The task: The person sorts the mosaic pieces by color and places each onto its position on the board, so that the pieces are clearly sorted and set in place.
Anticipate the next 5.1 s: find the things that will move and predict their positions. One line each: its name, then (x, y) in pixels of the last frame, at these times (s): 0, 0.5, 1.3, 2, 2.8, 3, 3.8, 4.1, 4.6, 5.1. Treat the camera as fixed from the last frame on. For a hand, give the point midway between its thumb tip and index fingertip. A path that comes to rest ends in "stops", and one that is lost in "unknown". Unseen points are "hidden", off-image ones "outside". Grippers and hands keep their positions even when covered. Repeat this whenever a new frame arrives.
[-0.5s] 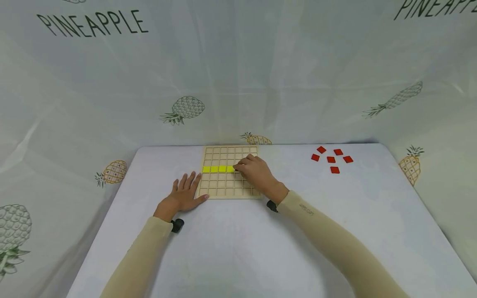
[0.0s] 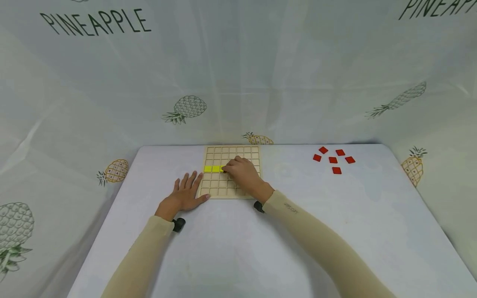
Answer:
red square mosaic tile: (225, 172) (217, 174) (206, 175) (203, 176) (205, 176) stops
right hand: (224, 173) (214, 174) (205, 176) (203, 177) (208, 179) (210, 179) (215, 178) (231, 175) (271, 170) (311, 172)

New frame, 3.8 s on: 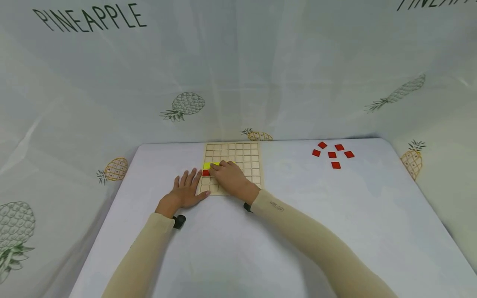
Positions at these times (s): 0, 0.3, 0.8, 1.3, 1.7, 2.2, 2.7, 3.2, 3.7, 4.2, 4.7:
red square mosaic tile: (336, 166) (336, 166) (336, 166) (336, 166) (336, 166) (336, 166) (335, 166) (335, 168) (325, 168) (305, 165) (284, 167)
right hand: (214, 175) (231, 172) (270, 166) (310, 167) (334, 169) (341, 168) (339, 169) (340, 171) (331, 169) (309, 166) (286, 167)

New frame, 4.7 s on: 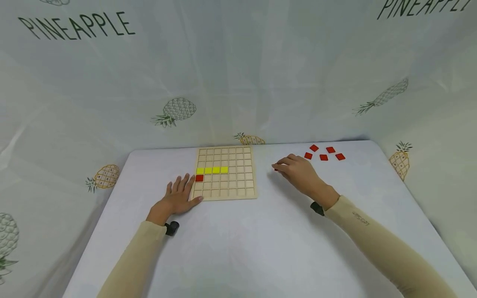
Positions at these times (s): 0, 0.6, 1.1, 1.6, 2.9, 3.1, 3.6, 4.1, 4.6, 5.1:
red square mosaic tile: (276, 170) (246, 173) (224, 175) (210, 176) stops
right hand: (278, 170) (247, 173) (223, 176) (209, 178) (206, 179) (209, 181) (213, 183) (242, 175) (283, 164) (304, 163)

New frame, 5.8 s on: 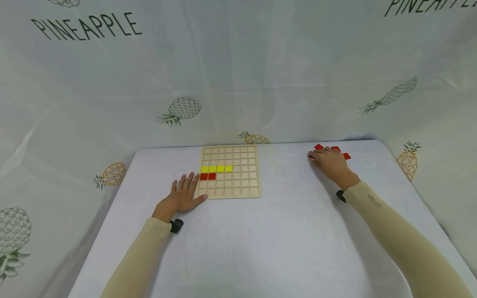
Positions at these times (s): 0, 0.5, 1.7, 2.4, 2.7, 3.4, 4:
red square mosaic tile: (312, 156) (311, 158) (283, 159) (244, 167) (234, 170) (221, 175) (218, 176)
right hand: (315, 159) (315, 159) (287, 160) (245, 168) (234, 173) (220, 175) (217, 177)

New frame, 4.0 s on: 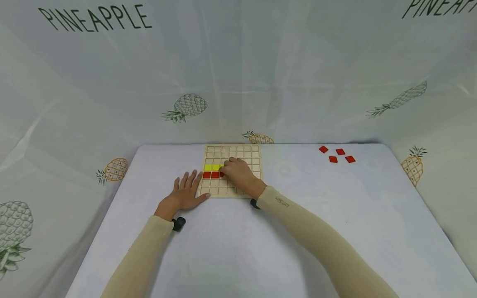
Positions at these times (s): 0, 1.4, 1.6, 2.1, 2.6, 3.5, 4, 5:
red square mosaic tile: (333, 159) (333, 159) (333, 159) hidden hidden (330, 163) (318, 162) (262, 171)
right hand: (221, 176) (259, 171) (278, 167) (312, 166) (332, 164) (335, 165) (322, 164) (263, 172)

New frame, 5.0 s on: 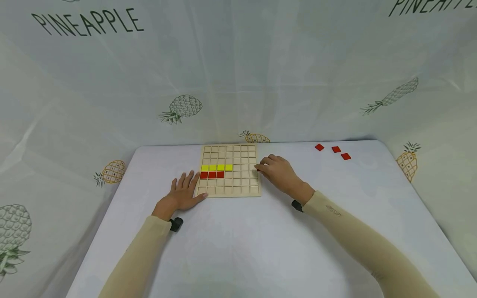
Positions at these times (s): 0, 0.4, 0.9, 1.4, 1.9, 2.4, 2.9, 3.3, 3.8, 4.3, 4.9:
red square mosaic tile: (258, 170) (242, 172) (231, 173) stops
right hand: (259, 171) (242, 174) (230, 175) (228, 178) (227, 177) (232, 181) (242, 175) (271, 168) (307, 167) (336, 164) (348, 160)

